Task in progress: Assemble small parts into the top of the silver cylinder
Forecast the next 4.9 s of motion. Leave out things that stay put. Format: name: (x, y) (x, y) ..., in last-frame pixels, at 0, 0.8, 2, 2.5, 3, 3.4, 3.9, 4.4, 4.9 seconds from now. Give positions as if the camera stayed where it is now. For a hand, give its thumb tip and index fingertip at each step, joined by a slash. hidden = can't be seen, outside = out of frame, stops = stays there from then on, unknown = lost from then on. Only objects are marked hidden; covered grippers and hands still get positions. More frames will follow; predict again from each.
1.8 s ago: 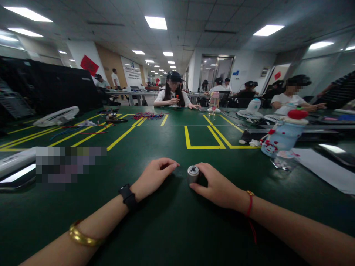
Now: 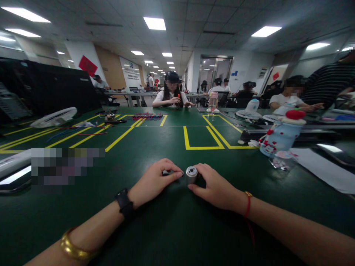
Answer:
small metal nut: (183, 174) (182, 183) (181, 183) (181, 183) (181, 183) (182, 183) (194, 167) (191, 171) (191, 171)
left hand: (182, 173)/(184, 175) (181, 182)/(184, 183) (172, 163)/(175, 165) (173, 165)/(176, 167) (175, 170)/(178, 170) (182, 185)/(183, 182) (193, 167)/(197, 164) (182, 163)/(185, 161) (174, 161)/(177, 162)

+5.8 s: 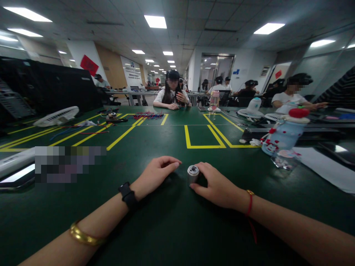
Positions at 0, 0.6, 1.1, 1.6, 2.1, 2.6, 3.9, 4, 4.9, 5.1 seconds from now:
small metal nut: (192, 169) (192, 167) (183, 168) (184, 182) (182, 182) (182, 182) (181, 172) (182, 166) (191, 170) (191, 170)
left hand: (179, 163)/(182, 163) (192, 164)/(193, 165) (182, 168)/(184, 168) (183, 182)/(186, 182) (180, 178)/(185, 177) (168, 158)/(171, 158) (181, 172)/(181, 172) (181, 165)/(182, 165) (187, 163)/(191, 158) (171, 156)/(173, 157)

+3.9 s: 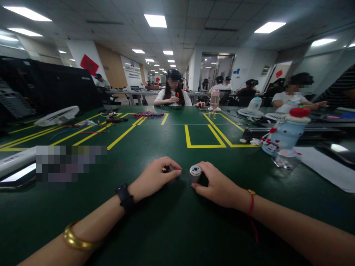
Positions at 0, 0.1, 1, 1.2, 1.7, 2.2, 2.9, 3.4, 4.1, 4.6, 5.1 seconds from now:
small metal nut: (181, 171) (182, 165) (191, 169) (191, 169) (191, 169) (191, 169) (191, 169) (190, 166) (175, 175) (180, 184) (178, 185)
left hand: (181, 171)/(182, 172) (181, 165)/(182, 165) (188, 163)/(191, 158) (171, 156)/(173, 157) (171, 157)/(172, 159) (174, 158)/(176, 161) (180, 166)/(183, 167) (188, 165)/(192, 165) (174, 173)/(177, 175) (178, 184)/(181, 184) (172, 174)/(179, 174)

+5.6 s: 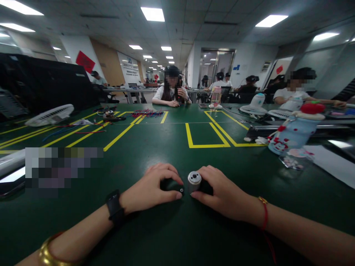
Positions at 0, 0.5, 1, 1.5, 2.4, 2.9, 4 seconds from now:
small metal nut: (182, 191) (182, 191) (182, 191) (182, 191) (195, 173) (194, 174) (194, 176)
left hand: (180, 196)/(182, 186) (176, 201)/(181, 187) (180, 199)/(183, 187) (176, 209)/(185, 174) (191, 173)/(194, 173) (191, 174)/(196, 174) (179, 169)/(182, 171)

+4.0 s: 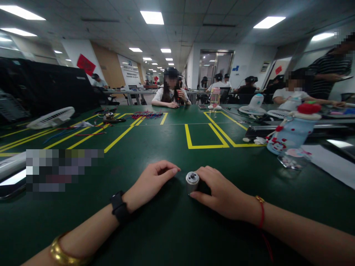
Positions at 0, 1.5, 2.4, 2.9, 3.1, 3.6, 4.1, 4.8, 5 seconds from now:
small metal nut: (192, 177) (183, 189) (181, 189) (181, 189) (181, 189) (182, 169) (192, 173) (191, 176) (191, 176)
left hand: (178, 169)/(180, 172) (182, 190)/(186, 188) (171, 162)/(174, 166) (177, 187)/(181, 179) (179, 193)/(184, 183) (179, 170)/(184, 167) (190, 174)/(198, 174) (170, 165)/(174, 165) (171, 166)/(174, 167)

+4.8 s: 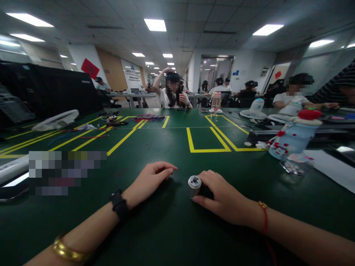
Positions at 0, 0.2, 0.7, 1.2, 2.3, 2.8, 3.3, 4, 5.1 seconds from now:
small metal nut: (194, 180) (194, 180) (194, 180) (194, 180) (185, 179) (185, 194) (184, 195) (184, 195) (194, 175)
left hand: (174, 169)/(177, 169) (174, 170)/(177, 170) (177, 175)/(181, 176) (189, 176)/(195, 176) (184, 179)/(187, 179) (184, 195)/(188, 193) (174, 165)/(178, 169) (179, 191)/(184, 184) (191, 175)/(198, 172)

